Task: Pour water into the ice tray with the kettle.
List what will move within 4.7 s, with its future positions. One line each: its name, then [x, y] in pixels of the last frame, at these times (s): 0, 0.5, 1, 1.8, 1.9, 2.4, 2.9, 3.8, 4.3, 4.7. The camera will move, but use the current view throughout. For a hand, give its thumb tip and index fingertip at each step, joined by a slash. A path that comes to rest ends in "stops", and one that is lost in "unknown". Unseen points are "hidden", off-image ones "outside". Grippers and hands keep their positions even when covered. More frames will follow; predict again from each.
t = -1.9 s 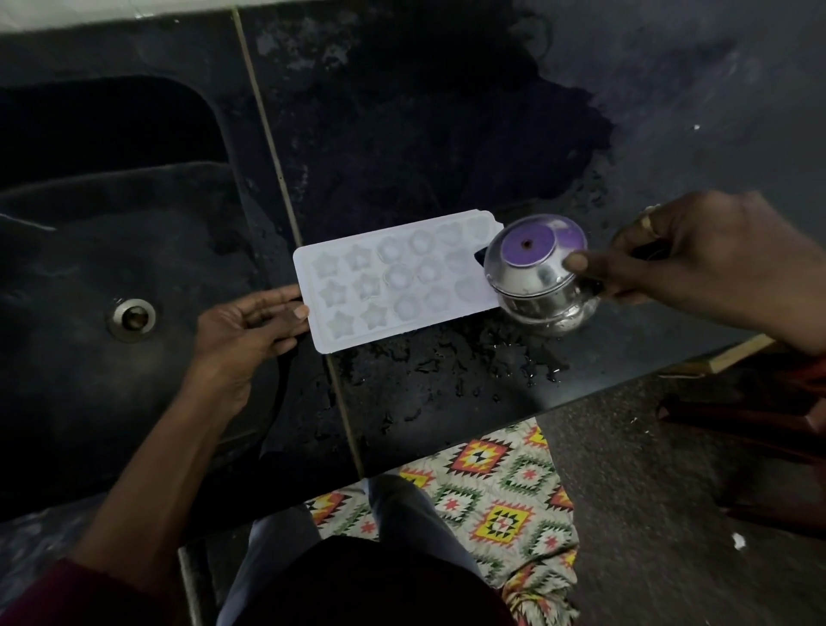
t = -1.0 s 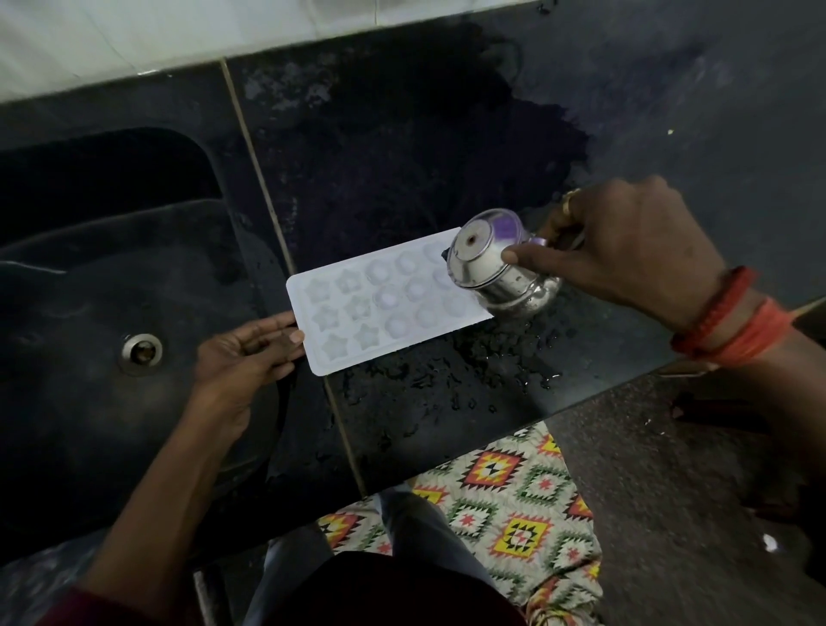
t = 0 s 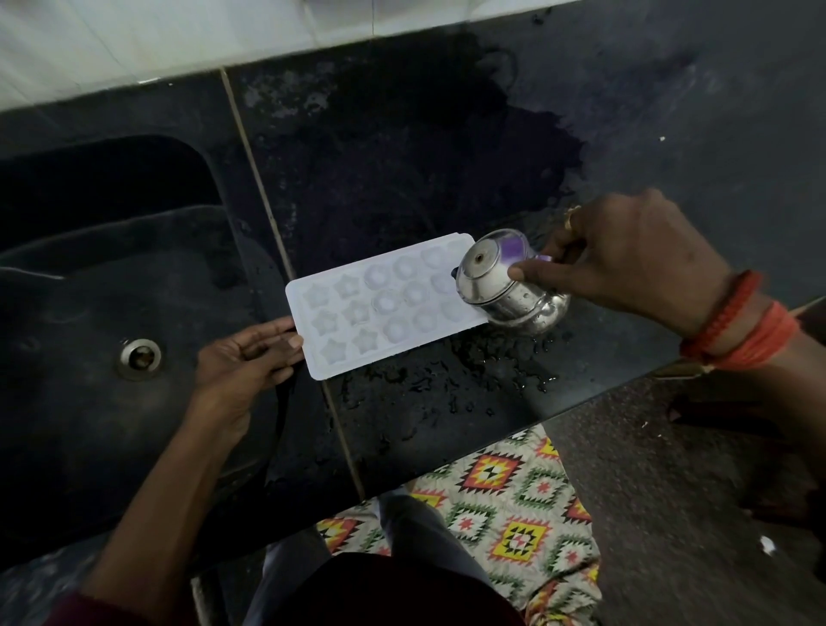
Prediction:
small steel kettle: [511, 280] [513, 281] [508, 264] [508, 257] [509, 257] [504, 256] [482, 260] [473, 268] [478, 267] [478, 263]
left hand: [300, 338]/[296, 320] [300, 334]/[295, 320] [301, 334]/[295, 321] [301, 334]/[295, 322] [302, 335]/[296, 322] [304, 335]/[298, 322] [307, 342]/[302, 330] [308, 354]/[305, 338] stops
right hand: [511, 265]/[544, 265] [513, 266]/[544, 264] [511, 240]/[547, 248] [506, 230]/[539, 231] [506, 232]/[540, 232] [513, 228]/[539, 234] [477, 236]/[512, 232] [462, 239]/[499, 237] [467, 240]/[507, 236] [472, 236]/[507, 230]

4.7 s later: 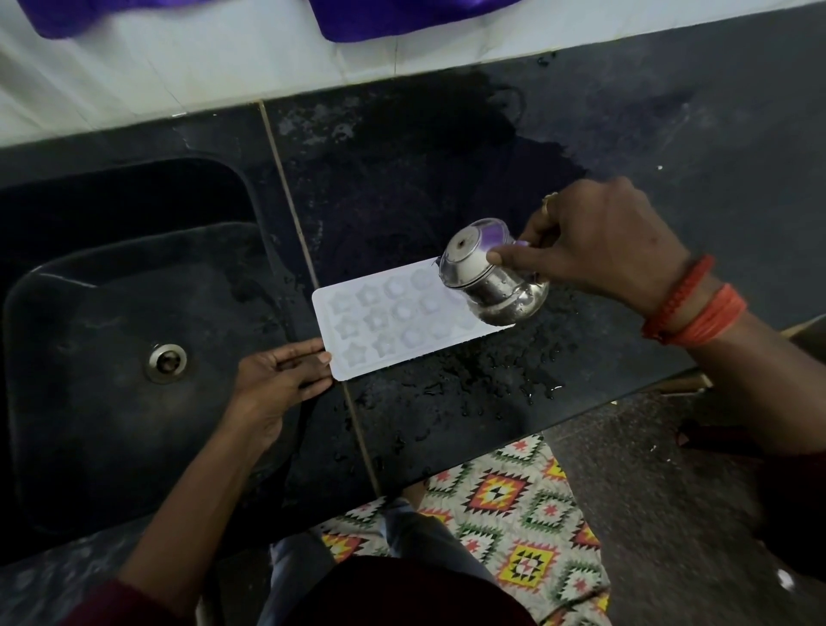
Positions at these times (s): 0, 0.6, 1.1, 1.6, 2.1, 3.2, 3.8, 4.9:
small steel kettle: [492, 271] [499, 289] [498, 300] [498, 301] [505, 291] [503, 299] [507, 313] [505, 333]
right hand: [487, 246]/[517, 243] [497, 269]/[527, 271] [493, 283]/[522, 275] [492, 282]/[521, 277] [512, 273]/[539, 278] [497, 281]/[527, 274] [516, 300]/[541, 304] [499, 320]/[530, 313]

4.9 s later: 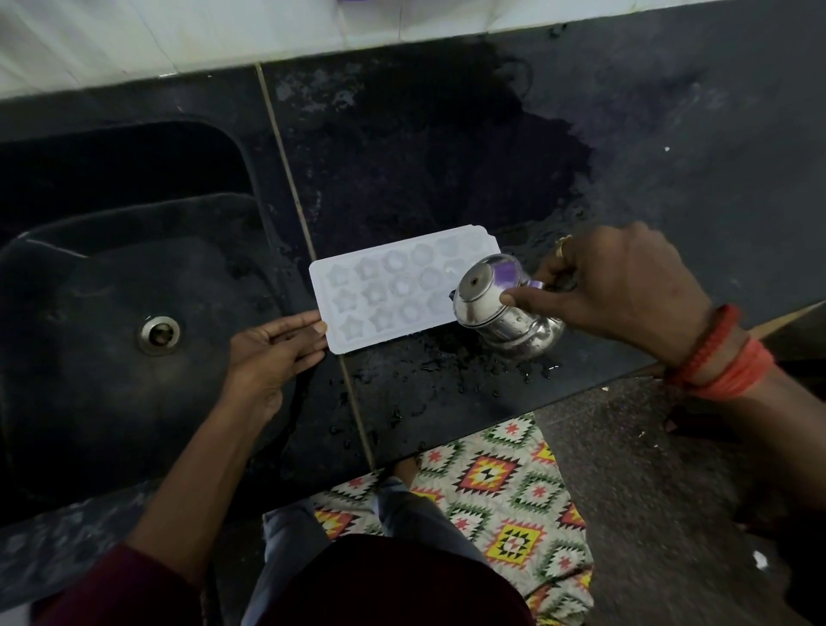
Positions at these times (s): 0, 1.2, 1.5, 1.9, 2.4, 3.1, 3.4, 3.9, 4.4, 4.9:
small steel kettle: [507, 306] [490, 306] [477, 313] [475, 314] [475, 313] [470, 295] [466, 283] [462, 271] stops
right hand: [502, 291]/[533, 288] [494, 296]/[525, 296] [476, 304]/[505, 297] [472, 305]/[503, 296] [471, 303]/[500, 293] [472, 284]/[501, 284] [463, 269]/[493, 264] [454, 260]/[484, 245] stops

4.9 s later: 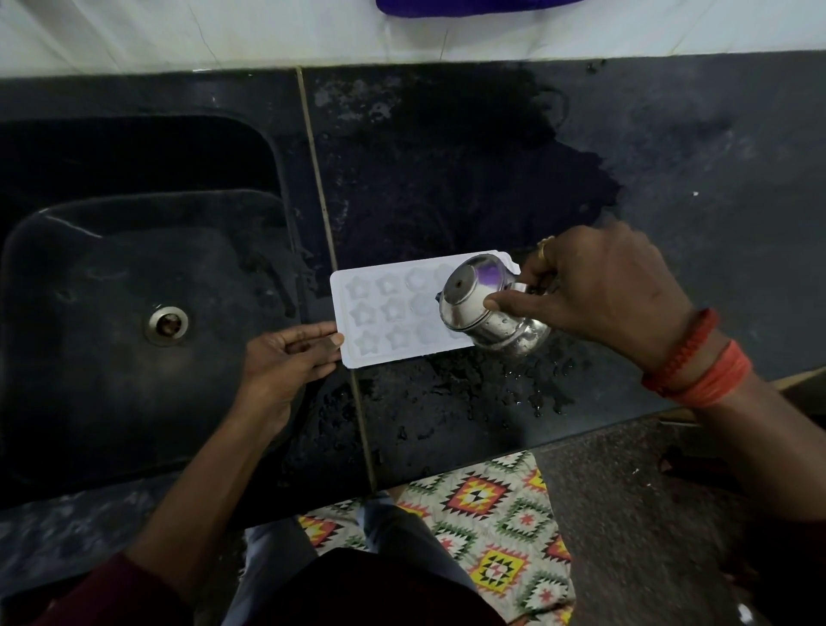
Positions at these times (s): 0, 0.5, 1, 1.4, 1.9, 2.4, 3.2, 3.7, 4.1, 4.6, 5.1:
small steel kettle: [492, 305] [491, 294] [484, 281] [483, 279] [481, 278] [482, 278] [482, 277] [463, 276] [447, 278] stops
right hand: [484, 295]/[514, 281] [487, 283]/[519, 273] [474, 272]/[508, 257] [472, 270]/[508, 256] [470, 270]/[507, 253] [470, 271]/[507, 254] [473, 268]/[508, 252] [455, 269]/[490, 251] [429, 270]/[467, 249] stops

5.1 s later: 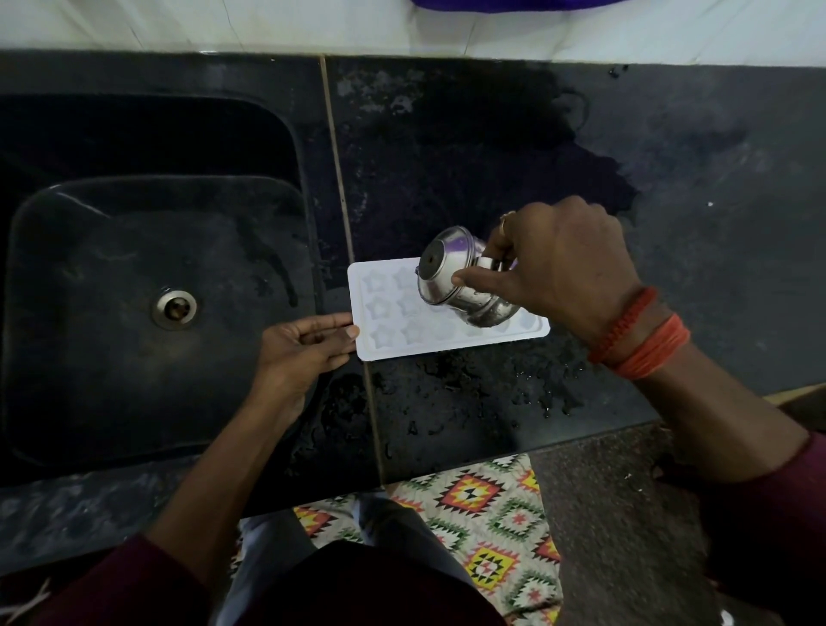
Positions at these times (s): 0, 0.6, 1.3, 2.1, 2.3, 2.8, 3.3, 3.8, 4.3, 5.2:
small steel kettle: [467, 276] [470, 276] [469, 306] [475, 308] [476, 308] [472, 307] [470, 310] [471, 313] [473, 330] [475, 343]
right hand: [450, 268]/[490, 247] [457, 266]/[492, 249] [454, 296]/[495, 284] [457, 297]/[500, 286] [455, 298]/[502, 283] [454, 299]/[498, 288] [450, 300]/[494, 286] [452, 301]/[498, 291] [460, 324]/[504, 320] [455, 329]/[497, 318]

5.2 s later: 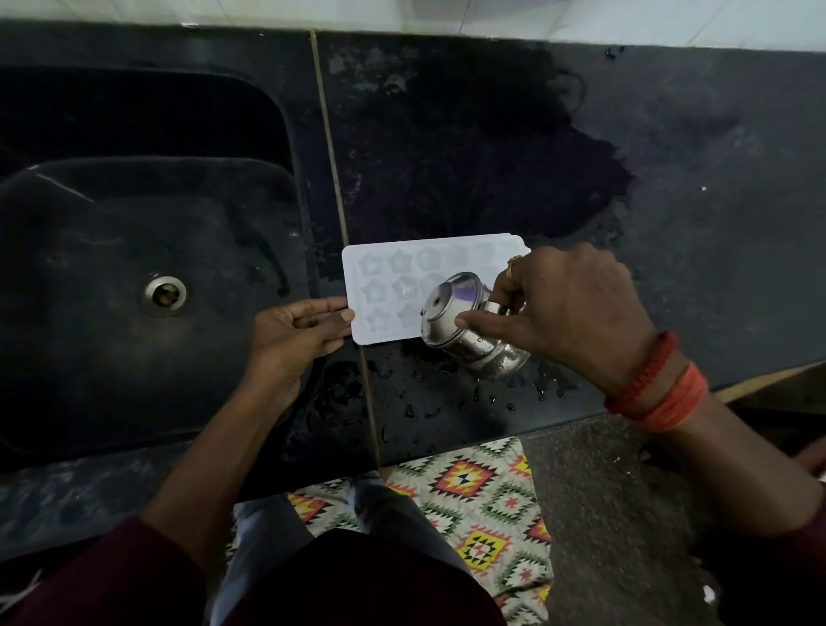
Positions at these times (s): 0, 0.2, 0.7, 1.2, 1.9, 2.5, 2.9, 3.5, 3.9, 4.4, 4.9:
small steel kettle: [472, 324] [473, 324] [472, 326] [468, 326] [439, 328] [437, 327] [437, 325] [429, 305] [423, 290] stops
right hand: [453, 310]/[495, 300] [453, 311]/[494, 299] [452, 315]/[495, 303] [448, 317]/[492, 308] [415, 324]/[463, 308] [413, 325]/[462, 304] [412, 324]/[455, 300] [411, 301]/[454, 287] [401, 283]/[438, 272] [398, 277]/[435, 263] [398, 279]/[435, 264]

